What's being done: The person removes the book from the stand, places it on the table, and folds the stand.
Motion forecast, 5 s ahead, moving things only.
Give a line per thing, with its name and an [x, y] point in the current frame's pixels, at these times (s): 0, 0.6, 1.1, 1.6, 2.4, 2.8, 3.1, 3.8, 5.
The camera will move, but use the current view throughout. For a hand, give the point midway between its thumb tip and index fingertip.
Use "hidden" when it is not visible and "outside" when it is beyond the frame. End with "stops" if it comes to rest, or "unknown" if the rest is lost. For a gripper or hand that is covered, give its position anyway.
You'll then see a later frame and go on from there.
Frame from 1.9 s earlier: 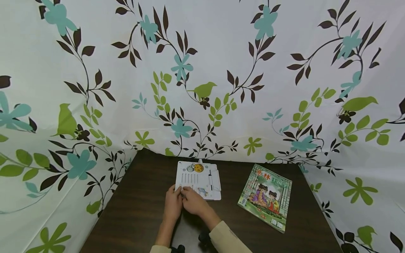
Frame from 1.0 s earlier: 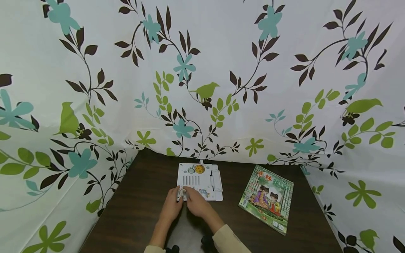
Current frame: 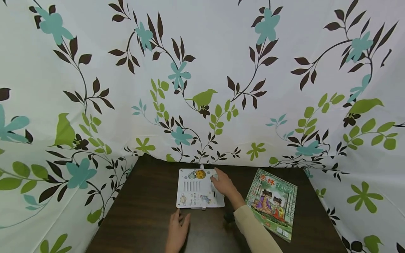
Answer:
left hand: [181, 215] [186, 213] [185, 211] [181, 211] [175, 205] [174, 200] [173, 194] [174, 188] [178, 180]
right hand: [212, 175] [212, 178] [213, 179] [213, 182] [214, 189] [215, 192] [215, 193] [215, 196] [213, 205]

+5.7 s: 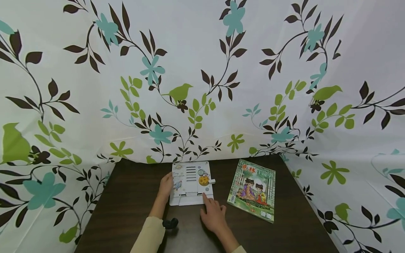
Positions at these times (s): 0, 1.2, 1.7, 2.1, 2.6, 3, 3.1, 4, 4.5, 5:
left hand: [167, 175] [178, 207] [181, 208] [182, 207] [181, 205] [180, 205] [180, 205] [169, 189] [171, 189] [173, 190]
right hand: [200, 205] [199, 207] [201, 208] [201, 209] [201, 207] [201, 207] [201, 207] [212, 189] stops

